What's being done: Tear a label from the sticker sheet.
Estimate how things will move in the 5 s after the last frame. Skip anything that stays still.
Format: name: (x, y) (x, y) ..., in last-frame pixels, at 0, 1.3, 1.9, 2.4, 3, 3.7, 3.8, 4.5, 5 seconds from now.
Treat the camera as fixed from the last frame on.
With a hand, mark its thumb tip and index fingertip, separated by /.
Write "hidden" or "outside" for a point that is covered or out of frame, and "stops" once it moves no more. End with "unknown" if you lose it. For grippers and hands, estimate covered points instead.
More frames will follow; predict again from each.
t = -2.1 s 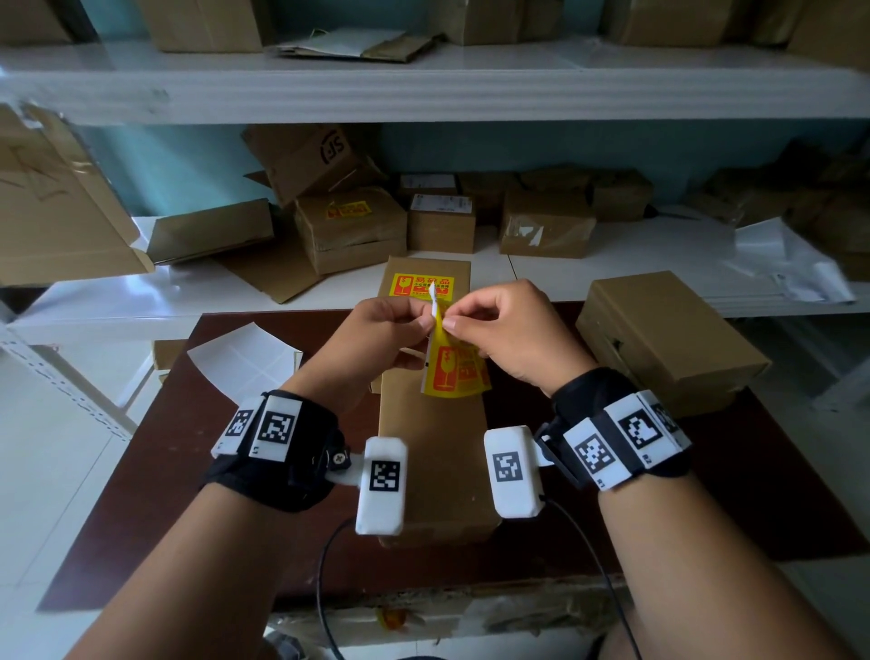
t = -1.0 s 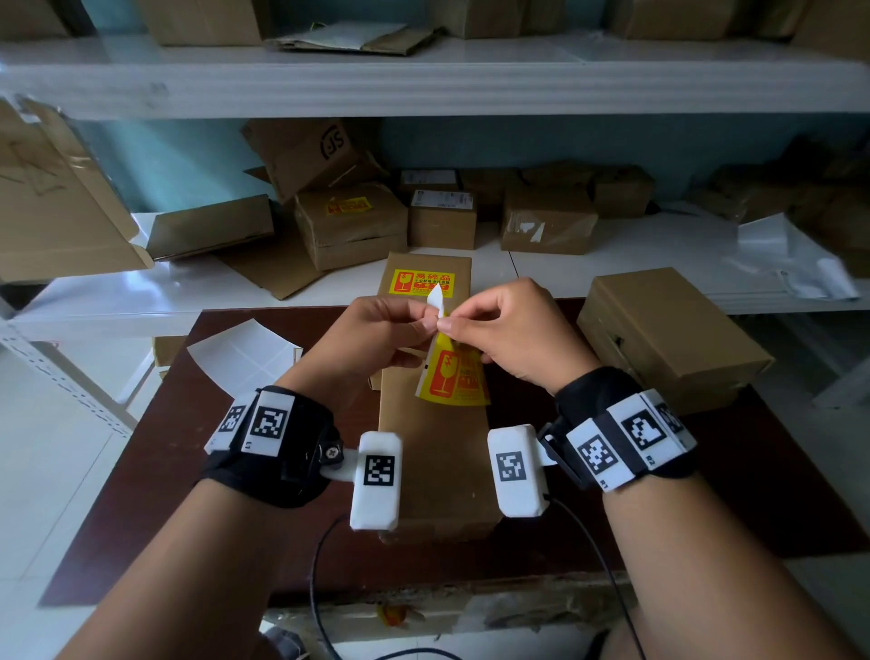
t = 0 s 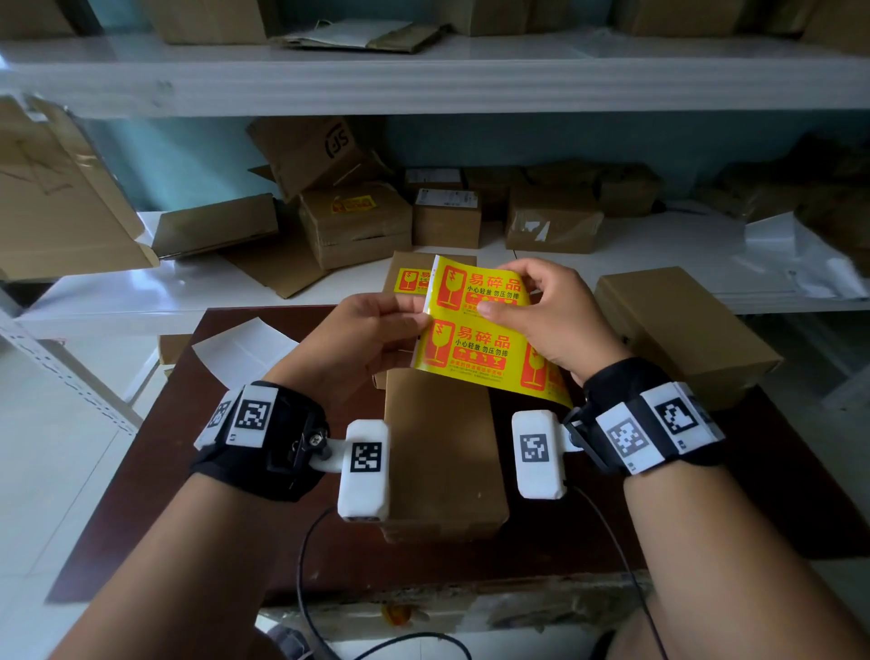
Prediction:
yellow fragile sticker sheet: (485, 333) (456, 355) stops
yellow fragile label: (478, 293) (443, 295) stops
left hand: (425, 319)/(441, 318) (441, 321)/(451, 322) (443, 323)/(449, 321) (438, 323)/(453, 319) (436, 324)/(447, 326) (435, 317)/(450, 316) (436, 316)/(448, 315) (437, 323)/(450, 324) (437, 325)/(448, 328)
right hand: (477, 301)/(489, 277) (449, 310)/(454, 307) (455, 308)/(450, 306) (446, 312)/(449, 309) (455, 309)/(447, 311) (451, 314)/(450, 297) (452, 312)/(451, 296) (449, 306)/(450, 313) (452, 304)/(451, 315)

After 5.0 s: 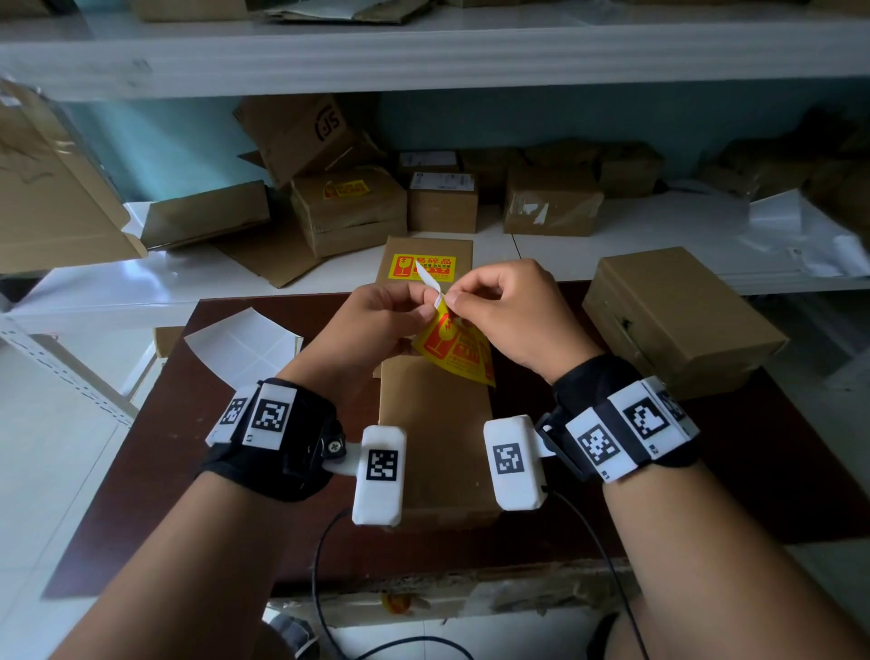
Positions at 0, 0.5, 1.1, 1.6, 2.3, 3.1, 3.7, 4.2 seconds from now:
yellow fragile sticker sheet: (454, 342) (454, 345) (454, 350) (458, 355) stops
yellow fragile label: (434, 283) (434, 288) (437, 294) (443, 297) (443, 307) (448, 302) (445, 308) (453, 305)
right hand: (446, 288)/(446, 300) (448, 293)/(444, 305) (448, 291)/(443, 305) (447, 295)/(446, 308) (447, 298)/(444, 309) (463, 296)/(455, 309) (446, 296)/(442, 305) (460, 300)/(455, 311)

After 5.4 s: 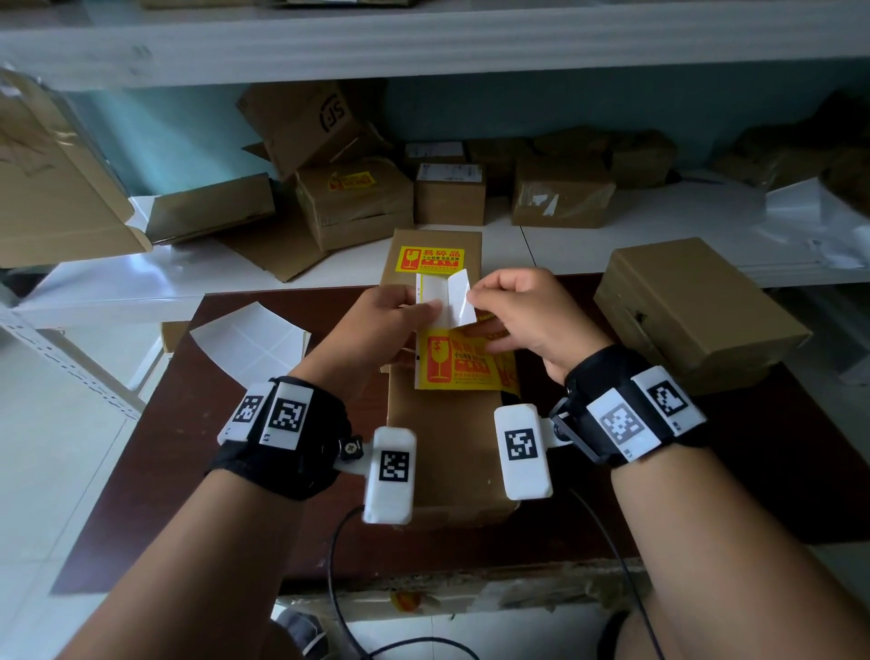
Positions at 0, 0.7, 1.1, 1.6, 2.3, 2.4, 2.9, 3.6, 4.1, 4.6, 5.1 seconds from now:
yellow fragile sticker sheet: (458, 347) (456, 338) (463, 337) (469, 338) (469, 340) (470, 339) (471, 338) (473, 335) (472, 333) (470, 329) (466, 324)
yellow fragile label: (461, 298) (468, 295) (476, 296) (481, 299) (482, 300) (483, 299) (487, 297) (497, 295) (500, 294) (510, 289) (525, 279)
left hand: (436, 301)/(435, 313) (422, 295)/(435, 299) (424, 300)/(433, 302) (426, 306)/(434, 312) (427, 307)/(433, 308) (427, 310)/(431, 308) (423, 307)/(426, 306) (417, 306)/(422, 307) (414, 304)/(420, 305) (409, 305)/(417, 302) (401, 303)/(411, 303)
right hand: (469, 291)/(464, 299) (485, 288)/(475, 297) (496, 288)/(487, 298) (501, 291)/(491, 300) (504, 290)/(494, 300) (504, 289)/(495, 299) (511, 285)/(500, 295) (526, 281)/(513, 289) (532, 285)/(520, 291) (548, 278)/(536, 285) (563, 268)/(551, 273)

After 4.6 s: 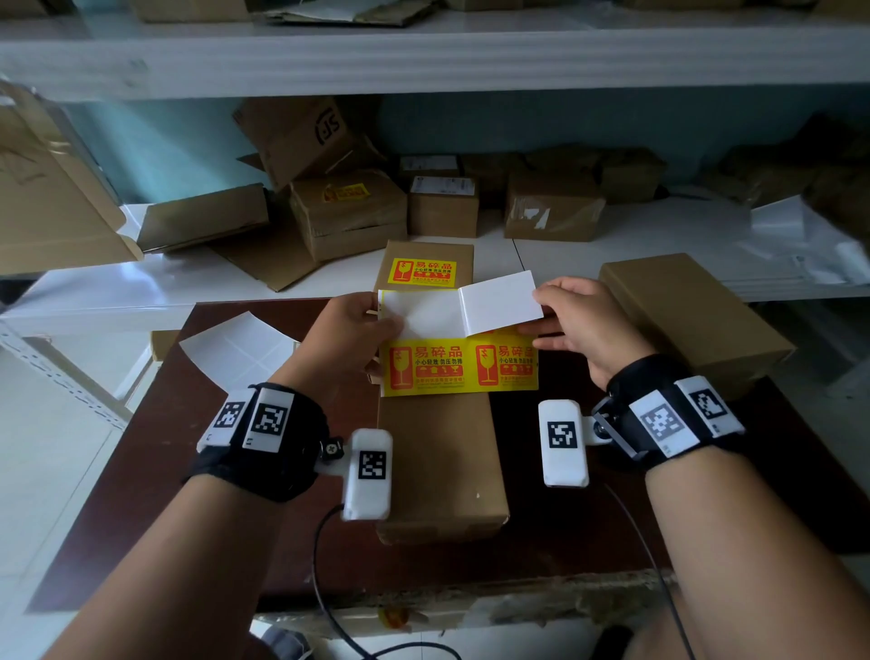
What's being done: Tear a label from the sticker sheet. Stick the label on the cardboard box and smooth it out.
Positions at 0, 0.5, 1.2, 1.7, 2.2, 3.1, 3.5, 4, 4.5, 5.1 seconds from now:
yellow fragile sticker sheet: (457, 344) (453, 339) (369, 278) (292, 346) (315, 378) stops
yellow fragile label: (500, 302) (515, 292) (475, 279) (450, 287) (436, 300) (428, 294) (417, 279) (412, 279) (416, 288) (418, 289)
white backing paper: (238, 351) (238, 351) (238, 351) (238, 351) (180, 333) (226, 348) stops
left hand: (400, 317)/(408, 315) (392, 315)/(402, 315) (328, 293)/(332, 280) (279, 374)/(276, 373) (284, 316)/(285, 310) (418, 281)/(423, 297) (417, 287)/(406, 287) (376, 272)/(387, 286) (378, 276)/(387, 297) (387, 282)/(395, 299)
right hand: (537, 292)/(526, 299) (552, 282)/(540, 287) (509, 271)/(501, 279) (479, 278)/(472, 288) (464, 289)/(454, 297) (432, 291)/(420, 314) (440, 269)/(419, 302) (448, 278)/(446, 294) (457, 304)/(459, 310) (453, 313)/(457, 318)

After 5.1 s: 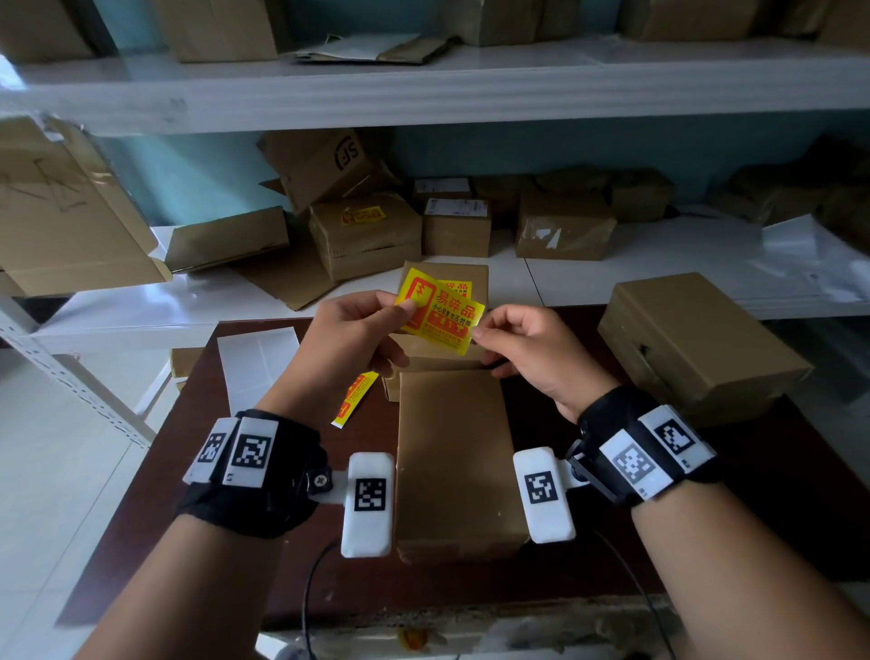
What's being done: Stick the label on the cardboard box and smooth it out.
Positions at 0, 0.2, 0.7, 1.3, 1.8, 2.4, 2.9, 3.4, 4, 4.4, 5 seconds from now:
yellow fragile label: (439, 310) (442, 308) (440, 329) (442, 340) (452, 373) (455, 408) (453, 418) stops
left hand: (409, 303)/(417, 320) (409, 302)/(418, 319) (410, 313)/(410, 330) (403, 322)/(402, 335) (410, 365)/(410, 378) (415, 404)/(394, 409) (419, 410)/(402, 416) stops
right hand: (472, 333)/(476, 338) (474, 324)/(476, 327) (468, 339)/(473, 350) (478, 341)/(479, 355) (488, 371)/(497, 377) (488, 408)/(502, 404) (485, 418)/(503, 415) (482, 417)/(500, 417) (483, 417)/(503, 417) stops

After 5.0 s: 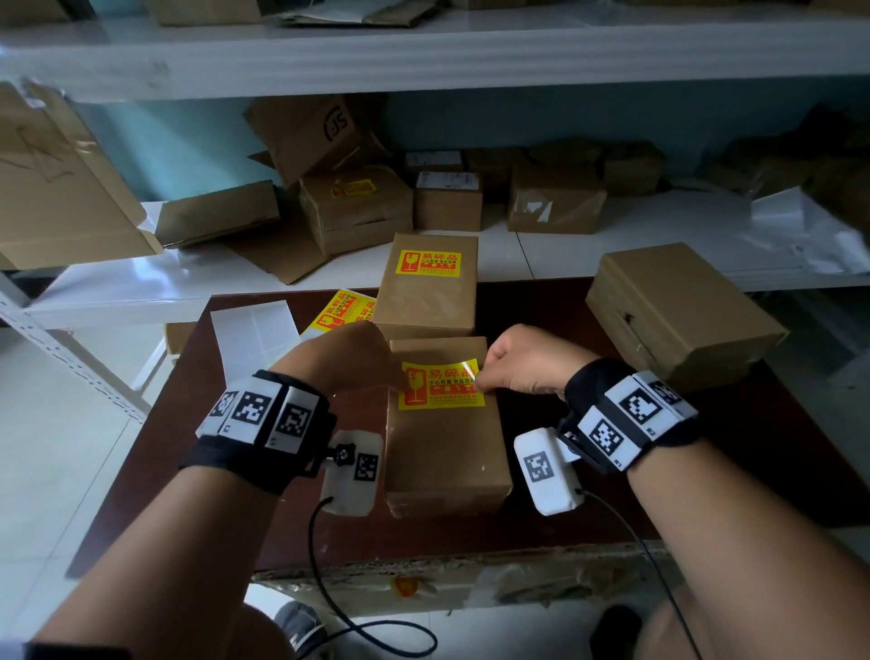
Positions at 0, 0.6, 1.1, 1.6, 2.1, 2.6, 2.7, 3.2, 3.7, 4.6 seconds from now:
yellow fragile label: (442, 385) (441, 385) (441, 386) (444, 394) (469, 352) (447, 278) (448, 259) (479, 239) (491, 241) (492, 240)
small brown cardboard box: (444, 425) (444, 425) (444, 425) (443, 424) (466, 383) (441, 281) (442, 269) (468, 263) (477, 261) (476, 261)
left hand: (407, 381)/(388, 380) (401, 383)/(373, 387) (413, 365)/(400, 394) (410, 363)/(403, 401) (400, 315)/(405, 328) (371, 278)/(382, 228) (384, 264)/(383, 212) (462, 304)/(407, 199) (474, 310)/(419, 199) (475, 309)/(418, 201)
right hand: (470, 385)/(492, 387) (473, 384)/(503, 373) (472, 348)/(498, 361) (478, 348)/(490, 376) (516, 311)/(510, 342) (526, 285)/(502, 262) (522, 278)/(500, 242) (456, 266)/(493, 234) (448, 255)/(511, 226) (489, 228)/(506, 228)

